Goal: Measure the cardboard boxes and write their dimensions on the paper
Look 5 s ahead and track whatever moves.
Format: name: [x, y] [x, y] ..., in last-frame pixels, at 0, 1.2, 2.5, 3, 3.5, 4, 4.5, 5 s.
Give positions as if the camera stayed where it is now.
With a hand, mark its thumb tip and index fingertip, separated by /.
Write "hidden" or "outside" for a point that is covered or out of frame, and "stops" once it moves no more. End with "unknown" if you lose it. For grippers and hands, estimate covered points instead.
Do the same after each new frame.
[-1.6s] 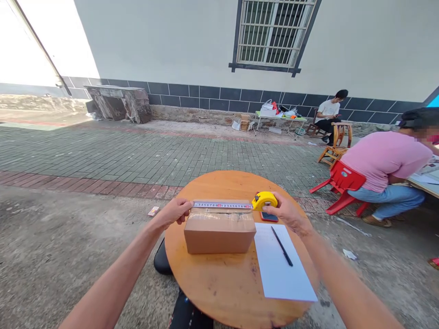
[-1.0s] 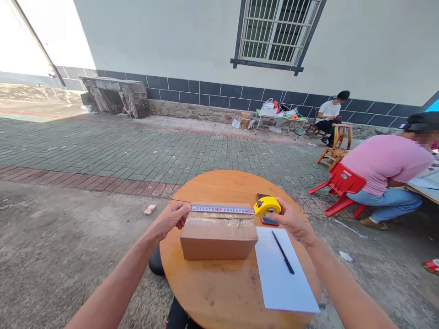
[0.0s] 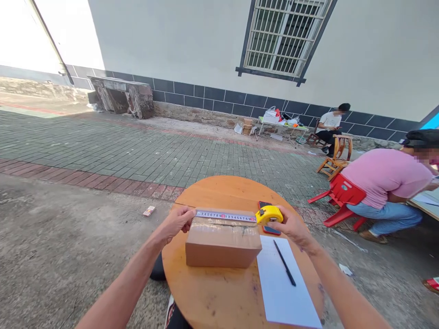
yellow tape measure: [269, 216] [279, 280] [227, 309] [226, 312] [223, 315] [226, 312] [267, 311] [263, 311]
left hand: [198, 210]/[190, 220] [217, 195]/[211, 200] [226, 213]/[219, 213] [226, 213]/[219, 213] [228, 212]/[219, 214] [226, 212]/[221, 214] [221, 207]/[217, 211] [204, 297]/[198, 305]
right hand: [268, 223]/[266, 212] [273, 282]/[282, 251] [214, 318]/[228, 278] [212, 317]/[226, 284] [214, 322]/[227, 284] [216, 320]/[226, 284] [260, 313]/[273, 283] [270, 316]/[258, 296]

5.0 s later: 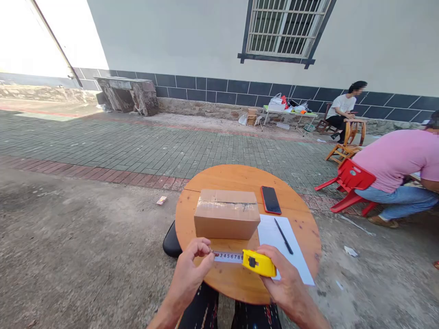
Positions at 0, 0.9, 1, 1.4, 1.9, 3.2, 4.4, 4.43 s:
yellow tape measure: [259, 263] [254, 234] [255, 239] [248, 249] [250, 227] [234, 240] [233, 244] [233, 244]
left hand: [210, 253]/[206, 259] [209, 226]/[208, 233] [213, 222]/[212, 229] [230, 197]/[226, 200] [223, 195]/[214, 195] [225, 196]/[223, 199] stops
right hand: [266, 268]/[256, 254] [264, 250]/[254, 236] [259, 254]/[250, 241] [242, 263]/[250, 248] [248, 241]/[254, 231] [236, 253]/[246, 238] [239, 255]/[250, 240] [239, 255]/[249, 240]

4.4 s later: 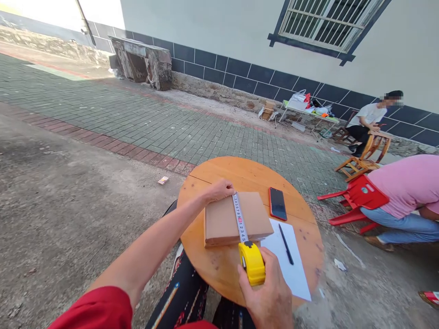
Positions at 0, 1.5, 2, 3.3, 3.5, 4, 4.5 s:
yellow tape measure: [252, 262] [250, 286] [238, 261] stops
black pen: [286, 244] [286, 244] [286, 244] [286, 244] [288, 245] [315, 295] outside
left hand: [235, 193]/[231, 195] [207, 272]/[206, 255] [208, 253]/[201, 230] [231, 305]/[239, 286] [258, 314]/[271, 295] [276, 309]/[281, 289] [266, 310]/[274, 297]
right hand: [244, 263]/[258, 249] [253, 291]/[241, 267] [268, 262]/[275, 243] [287, 258]/[283, 252] [292, 254]/[292, 253] [322, 310]/[309, 295] outside

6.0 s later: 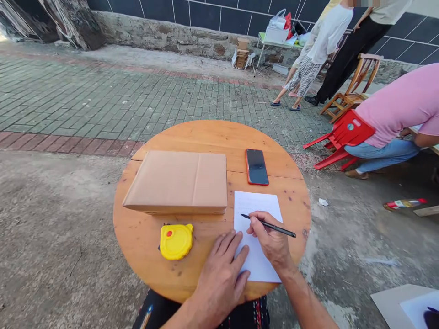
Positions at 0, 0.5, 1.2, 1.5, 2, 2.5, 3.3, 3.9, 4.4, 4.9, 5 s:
black pen: [269, 226] [264, 227] [261, 226] [260, 226] [259, 226] [266, 225] [262, 225] [262, 224] [262, 224] [266, 224] [266, 224]

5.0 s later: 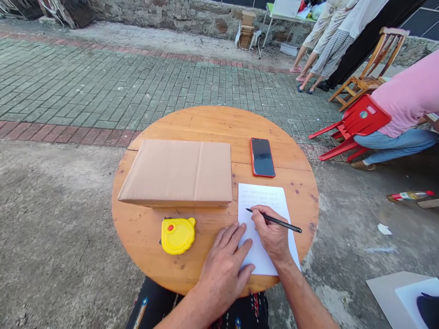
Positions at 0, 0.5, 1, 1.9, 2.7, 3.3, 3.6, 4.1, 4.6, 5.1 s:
black pen: [274, 219] [272, 219] [270, 219] [275, 219] [277, 220] [276, 219] [275, 219] [275, 219] [288, 218] [272, 231]
right hand: [255, 209]/[250, 210] [254, 209]/[249, 210] [253, 209]/[248, 210] [256, 209]/[251, 209] [259, 210]/[254, 211] [258, 210]/[253, 210] [257, 209]/[252, 210] [257, 210]/[252, 212] [268, 206]/[263, 206] [271, 221]/[259, 210]

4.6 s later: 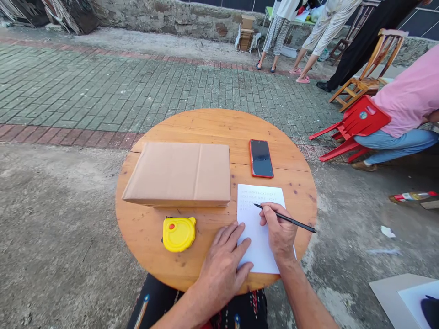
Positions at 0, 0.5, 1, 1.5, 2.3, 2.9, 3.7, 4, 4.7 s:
yellow tape measure: [179, 234] [179, 234] [179, 234] [179, 234] [179, 234] [201, 254] [202, 278] [196, 285] [245, 223]
black pen: [285, 218] [270, 230] stops
left hand: [246, 263]/[252, 243] [245, 261]/[252, 245] [247, 277]/[253, 253] [264, 273]/[267, 251] [158, 315]/[162, 297] [155, 326]/[164, 304] [145, 313]/[152, 290] [157, 327]/[168, 320] [111, 205]/[111, 188]
right hand: [266, 206]/[261, 206] [269, 220]/[258, 210] [283, 237]/[266, 221] [266, 231]/[260, 218] [202, 263]/[201, 239] [202, 272]/[198, 242] [215, 295]/[198, 268] [192, 313]/[193, 267] [257, 230]/[240, 205]

